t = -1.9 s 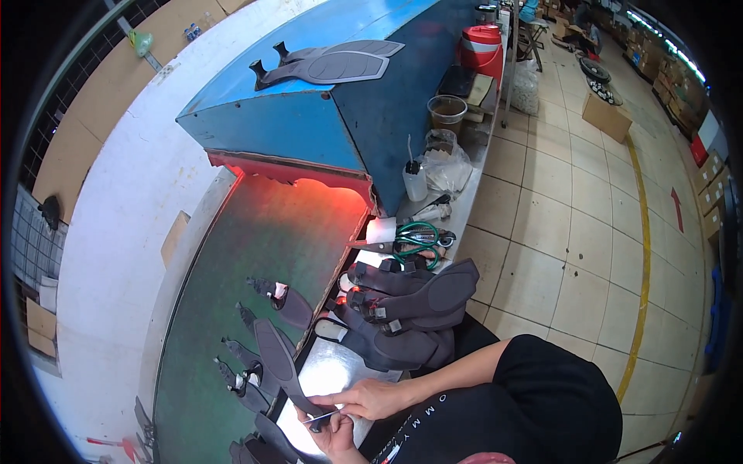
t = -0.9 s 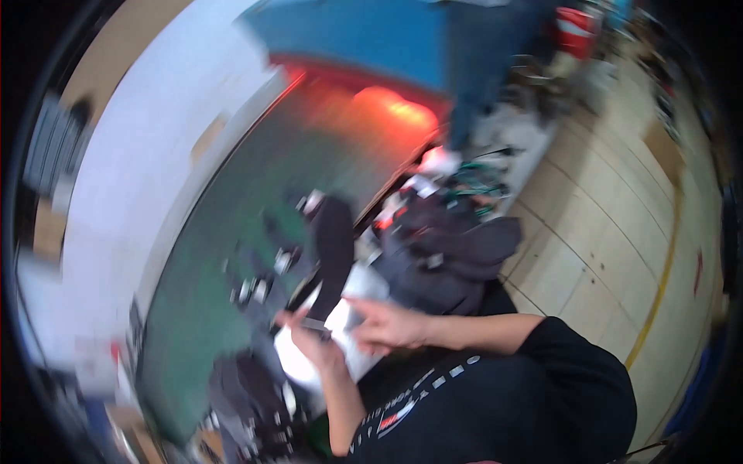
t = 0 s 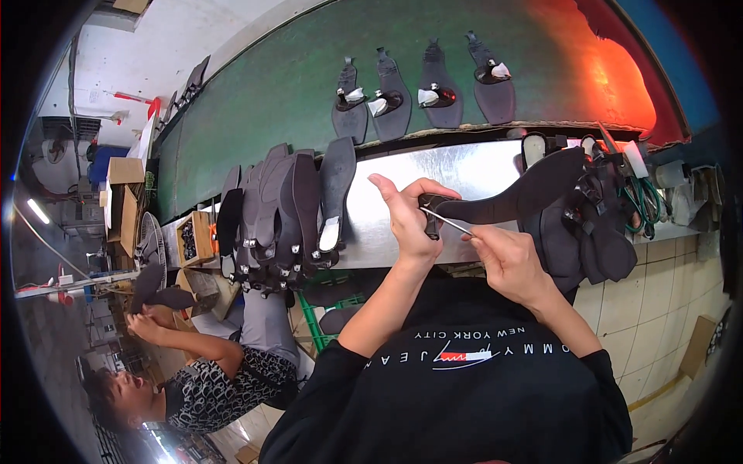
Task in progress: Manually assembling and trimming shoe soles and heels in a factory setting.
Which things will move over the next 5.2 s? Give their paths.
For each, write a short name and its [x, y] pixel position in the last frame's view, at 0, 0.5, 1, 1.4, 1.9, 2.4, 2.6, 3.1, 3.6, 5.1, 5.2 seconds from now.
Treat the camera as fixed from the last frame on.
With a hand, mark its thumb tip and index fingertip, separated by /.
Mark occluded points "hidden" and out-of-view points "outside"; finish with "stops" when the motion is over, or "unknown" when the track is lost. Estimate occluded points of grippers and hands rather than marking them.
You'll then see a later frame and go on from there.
dark sole with attached black heel: [511, 200] [414, 136] [423, 147] [330, 152] [228, 217] stops
thin metal tool with wooden handle: [462, 230] [461, 222] [450, 239] [468, 239] [475, 198] [513, 205] [516, 205] [515, 179] [509, 196] stops
dark gray shoe sole: [349, 107] [349, 107] [349, 107] [349, 107] [349, 107] [348, 101] [357, 85] [361, 93] [437, 203] [468, 239] [467, 240]
glossy black heel with metal tip: [349, 99] [349, 99] [349, 99] [349, 99] [349, 99] [348, 96] [357, 92] [333, 87] [425, 183] [435, 226] [434, 227]
left hand: [374, 181]/[447, 198] [403, 170]/[430, 189] [419, 170]/[433, 204] [301, 174]/[318, 177] [230, 232]/[222, 228] [353, 103]/[329, 91] [353, 93]/[349, 84] [328, 94]/[317, 82] [423, 196]/[417, 176] [430, 244]/[426, 217] [429, 242]/[425, 216]
right hand: [480, 238]/[476, 233] [475, 234]/[476, 231] [458, 260]/[461, 256] [474, 250]/[471, 257] [490, 212]/[481, 198] [512, 213]/[503, 185] [520, 208]/[512, 193] [509, 204]/[504, 187] [642, 196]/[616, 178] [478, 265]/[472, 225] [477, 265]/[471, 226]

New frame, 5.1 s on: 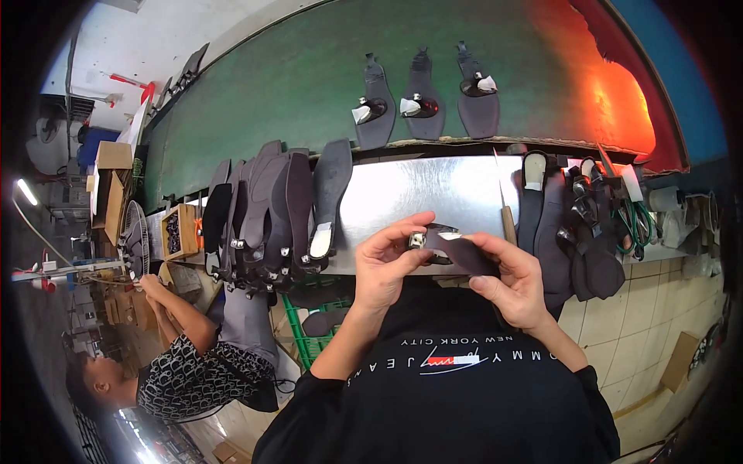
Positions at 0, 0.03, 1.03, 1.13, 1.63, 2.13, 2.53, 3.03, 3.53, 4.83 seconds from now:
glossy black heel with metal tip: [432, 238] [430, 239] [431, 244] [431, 244] [432, 252] [440, 253] [448, 249] [450, 249] [449, 245] [440, 267]
left hand: [425, 255]/[423, 229] [424, 254]/[422, 228] [425, 260]/[426, 232] [425, 260]/[426, 230] [426, 271]/[427, 240] [424, 269]/[439, 243] [427, 258]/[445, 228] [437, 260]/[451, 231] [440, 255]/[450, 226] [430, 248]/[454, 241]
right hand: [474, 280]/[470, 240] [473, 281]/[469, 241] [480, 280]/[473, 245] [480, 280]/[471, 245] [474, 281]/[465, 247] [473, 278]/[467, 248] [476, 266]/[472, 238] [473, 268]/[464, 259] [480, 276]/[468, 259] [466, 265]/[480, 259]

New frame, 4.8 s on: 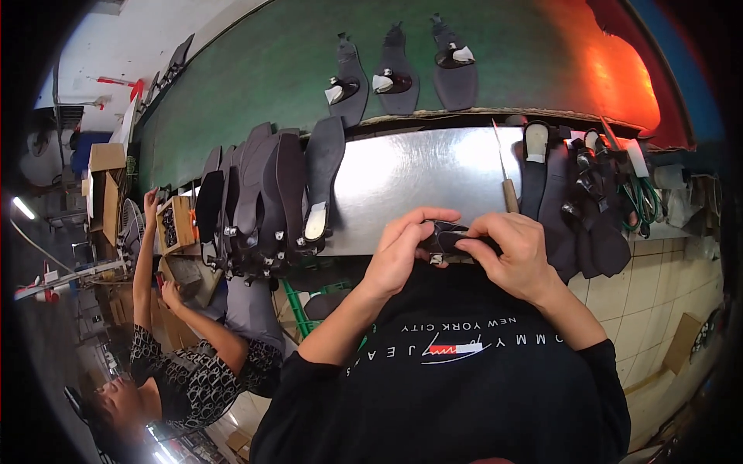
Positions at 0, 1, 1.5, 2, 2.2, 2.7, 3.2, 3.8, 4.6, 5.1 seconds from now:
thin metal tool with wooden handle: [507, 182] [507, 182] [510, 184] [437, 251] [435, 244] [449, 240] [463, 240] [422, 261] [424, 249] [467, 214]
dark gray shoe sole: [462, 240] [449, 250] [416, 181] [436, 161] [450, 156] [472, 170] [480, 196] [465, 160] [382, 149] [255, 137]
glossy black heel with metal tip: [439, 246] [432, 261] [369, 237] [398, 248] [405, 243] [413, 232] [402, 231] [394, 222] [416, 235] [290, 223]
left hand: [428, 226]/[453, 218] [436, 249]/[444, 245] [359, 225]/[366, 203] [386, 209]/[395, 212] [399, 203]/[407, 209] [386, 198]/[415, 206] [345, 216]/[420, 213] [338, 182]/[392, 197] [366, 178]/[398, 217] [253, 178]/[274, 182]
right hand: [467, 243]/[481, 236] [459, 257]/[467, 248] [506, 178]/[506, 148] [454, 256]/[435, 222] [446, 252]/[430, 219] [457, 245]/[441, 215] [464, 233]/[441, 230] [439, 266]/[436, 259] [438, 260]/[446, 258] [472, 229]/[466, 223]

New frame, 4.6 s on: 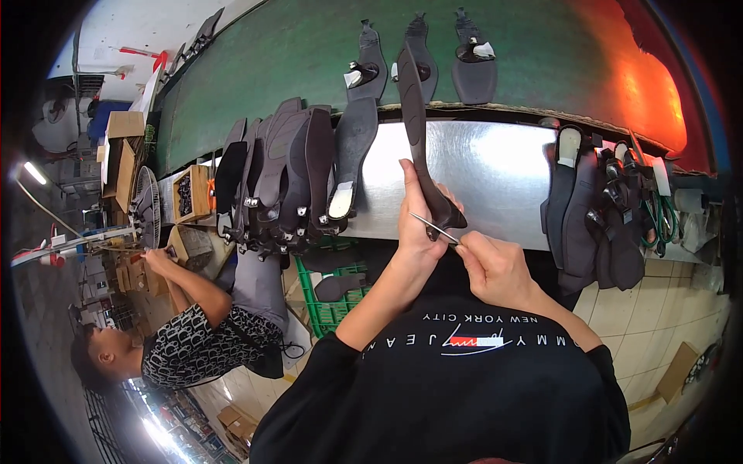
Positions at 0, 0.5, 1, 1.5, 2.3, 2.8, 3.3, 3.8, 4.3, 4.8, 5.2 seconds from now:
thin metal tool with wooden handle: [450, 238] [498, 207] [534, 175] [532, 164] [518, 198] stops
dark gray shoe sole: [416, 133] [294, 108] hidden hidden hidden [231, 154] stops
glossy black heel with metal tip: [443, 223] [316, 198] hidden hidden hidden hidden hidden hidden hidden hidden hidden
dark gray shoe sole: [367, 67] [367, 67] [367, 67] [373, 55] [409, 56] [409, 46] [390, 62] [401, 48] [360, 15] [481, 167] [510, 189]
glossy black heel with metal tip: [361, 74] [361, 74] [361, 74] [371, 67] [399, 56] [418, 49] [393, 65] [403, 53] [355, 12] [462, 168] [469, 196]
left hand: [398, 160]/[426, 203] [283, 148]/[304, 155] [253, 130]/[240, 120] [399, 74]/[350, 65] [439, 64]/[408, 56] [434, 53]/[395, 39] [390, 58]/[349, 53] [411, 49]/[381, 48] [365, 8]/[348, 11] [464, 175]/[470, 152] [476, 213]/[480, 198]
right hand: [462, 251]/[471, 250] [499, 223]/[494, 216] [533, 175]/[532, 149] [528, 176]/[536, 142] [635, 121]/[629, 116] [647, 114]/[650, 92] [637, 111]/[641, 91] [648, 108]/[649, 81] [651, 166]/[655, 113] [640, 109]/[630, 93] [558, 222]/[557, 181]

